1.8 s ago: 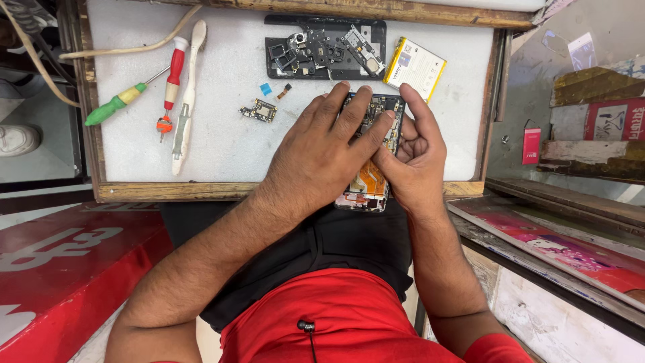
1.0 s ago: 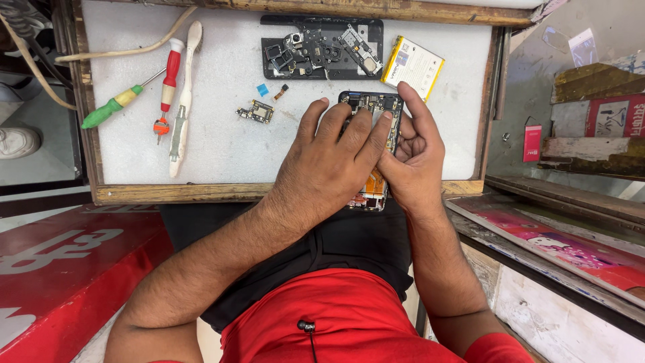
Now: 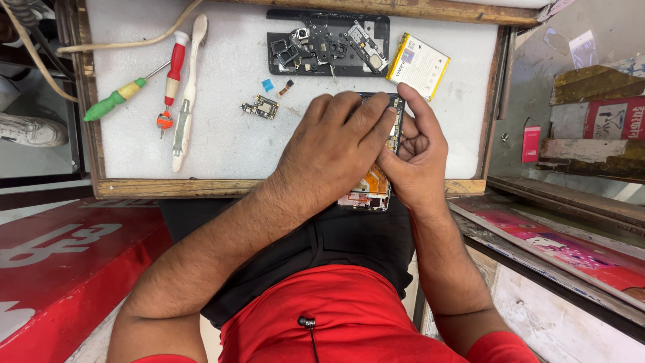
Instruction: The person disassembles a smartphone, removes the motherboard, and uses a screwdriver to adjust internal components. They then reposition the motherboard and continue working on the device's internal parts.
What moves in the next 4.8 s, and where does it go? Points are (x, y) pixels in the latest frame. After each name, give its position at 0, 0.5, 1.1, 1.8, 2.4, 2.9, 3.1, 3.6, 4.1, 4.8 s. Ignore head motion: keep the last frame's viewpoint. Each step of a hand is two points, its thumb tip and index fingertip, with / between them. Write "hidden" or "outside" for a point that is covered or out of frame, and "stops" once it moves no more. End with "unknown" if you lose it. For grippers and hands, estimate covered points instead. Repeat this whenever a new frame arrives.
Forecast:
opened smartphone body: (375, 166) (372, 153) (371, 152) (374, 152) (375, 148) (376, 146) (373, 158) (358, 153) stops
phone motherboard: (393, 125) (377, 121) (375, 120) (380, 120) (385, 117) (386, 113) (381, 121) (364, 122) stops
left hand: (375, 140)/(384, 109) (337, 122)/(341, 81) (343, 141)/(337, 137) (349, 139)/(342, 137) (362, 143)/(359, 87) (362, 136)/(359, 89) (355, 147)/(353, 102) (344, 148)/(337, 93) (337, 145)/(331, 99) (340, 141)/(339, 100)
right hand: (377, 140)/(403, 87) (391, 133)/(409, 95) (387, 132)/(409, 92) (379, 141)/(411, 91) (395, 127)/(411, 92) (401, 124)/(414, 83) (398, 138)/(405, 91) (380, 152)/(389, 89) (385, 149)/(385, 91) (393, 123)/(386, 86)

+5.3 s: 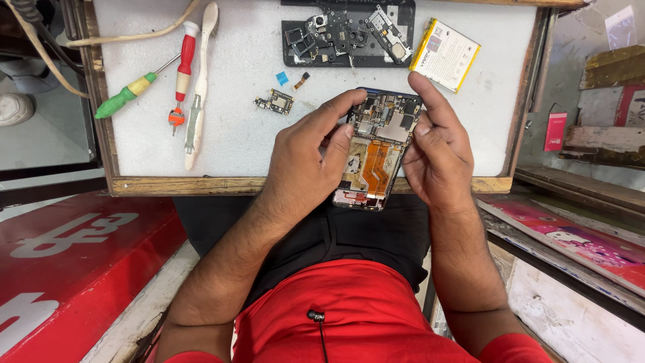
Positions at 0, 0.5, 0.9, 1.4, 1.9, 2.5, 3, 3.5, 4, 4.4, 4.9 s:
left hand: (350, 129)/(359, 94) (354, 131)/(359, 91) (355, 120)/(355, 94) (358, 125)/(362, 87) (360, 130)/(355, 102) (358, 143)/(363, 114) (359, 124)/(364, 113) (363, 122)/(354, 88) (352, 124)/(353, 107) (353, 116)/(353, 92) (350, 119)/(356, 93)
right hand: (421, 126)/(416, 81) (422, 124)/(419, 82) (422, 130)/(417, 89) (418, 140)/(414, 95) (407, 134)/(393, 112) (408, 132)/(394, 113) (407, 132)/(392, 111) (407, 133)/(391, 112) (413, 129)/(395, 103) (415, 129)/(400, 95) (407, 133)/(400, 92)

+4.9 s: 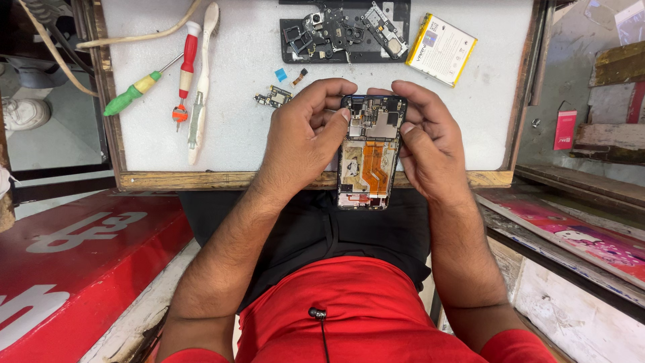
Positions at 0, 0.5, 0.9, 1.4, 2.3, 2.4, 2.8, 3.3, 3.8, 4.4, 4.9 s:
phone motherboard: (374, 118) (374, 120) (374, 121) (397, 119) (389, 117) (387, 118) (383, 119) (377, 114) (379, 114) (383, 115) (379, 110)
left hand: (346, 113)/(352, 87) (347, 119)/(355, 93) (354, 114)/(359, 79) (382, 149)/(390, 98) (358, 131)/(377, 93) (356, 132)/(373, 93) (359, 136)/(368, 96) (361, 137)/(381, 103) (367, 141)/(357, 72) (358, 134)/(361, 113) (359, 130)/(362, 110)
right hand: (403, 126)/(396, 85) (397, 123)/(396, 83) (401, 116)/(395, 86) (420, 112)/(402, 83) (381, 134)/(390, 76) (374, 142)/(392, 75) (372, 147)/(390, 78) (376, 143)/(395, 75) (394, 131)/(417, 67) (390, 129)/(397, 83) (388, 124)/(390, 78)

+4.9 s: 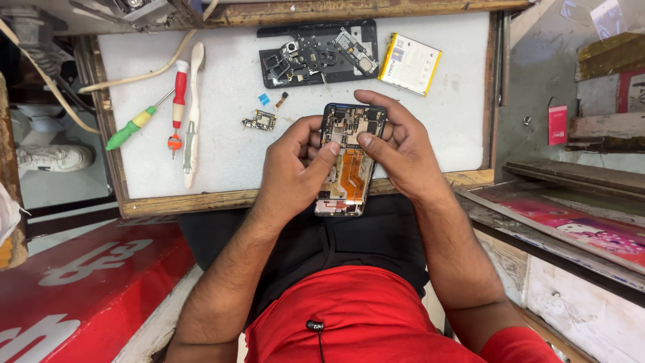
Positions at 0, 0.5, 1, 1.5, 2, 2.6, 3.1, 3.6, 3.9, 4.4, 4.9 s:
opened smartphone body: (349, 159) (351, 159) (350, 160) (336, 164) (334, 146) stops
phone motherboard: (354, 126) (356, 127) (355, 128) (357, 139) (362, 135) stops
left hand: (337, 146)/(338, 127) (325, 151)/(332, 133) (328, 149)/(335, 133) (330, 142)/(336, 132) (328, 143)/(335, 115) (354, 176)/(349, 142) (349, 174)/(350, 143) (335, 166)/(340, 140) (335, 169)/(344, 143) (346, 167)/(349, 135) (354, 173)/(350, 133)
right hand: (362, 138)/(361, 96) (366, 139)/(364, 99) (363, 139)/(363, 98) (397, 122)/(384, 99) (407, 145)/(397, 133) (368, 166)/(362, 148) (370, 166)/(368, 153) (370, 166)/(368, 152) (371, 164)/(368, 152) (370, 165)/(368, 152) (368, 169)/(366, 153)

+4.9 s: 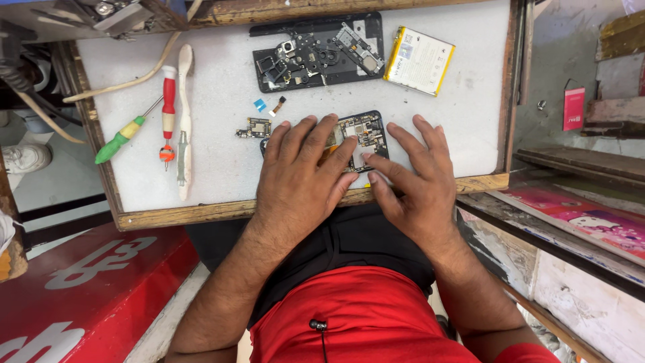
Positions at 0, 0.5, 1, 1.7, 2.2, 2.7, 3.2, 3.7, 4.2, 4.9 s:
small brown flex cable: (277, 106) (277, 106) hidden hidden (321, 133) (285, 140) hidden hidden hidden (233, 156)
left hand: (356, 180)/(351, 139) (269, 126)/(253, 105) (313, 124)/(309, 117) (337, 145)/(345, 134) (314, 138)/(319, 129) (272, 140)/(278, 126) (227, 151)/(227, 132) (299, 96)/(297, 70) (311, 92)/(306, 73) (353, 117)/(358, 111)
right hand: (371, 175)/(369, 159) (366, 175)/(378, 149) (377, 171)/(378, 149) (388, 162)/(388, 143) (367, 174)/(384, 138) (379, 164)/(379, 138) stops

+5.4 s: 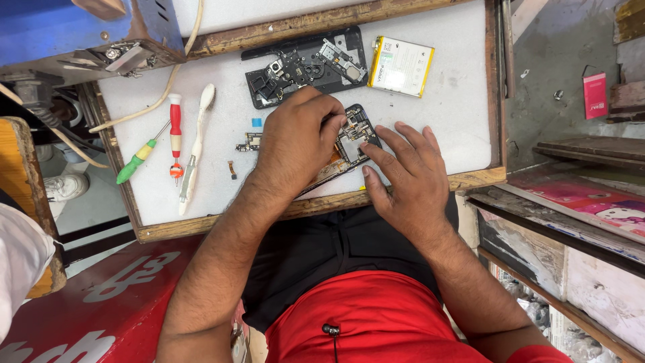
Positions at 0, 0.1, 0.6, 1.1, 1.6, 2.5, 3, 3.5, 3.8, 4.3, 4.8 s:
left hand: (343, 119)/(338, 115) (343, 121)/(338, 117) (329, 135)/(341, 114) (333, 140)/(338, 119) (330, 144)/(335, 126) (324, 143)/(338, 117) (329, 145)/(337, 120) (329, 143)/(350, 114) (333, 144)/(349, 115) (334, 139)/(344, 119) (263, 82)/(261, 59)

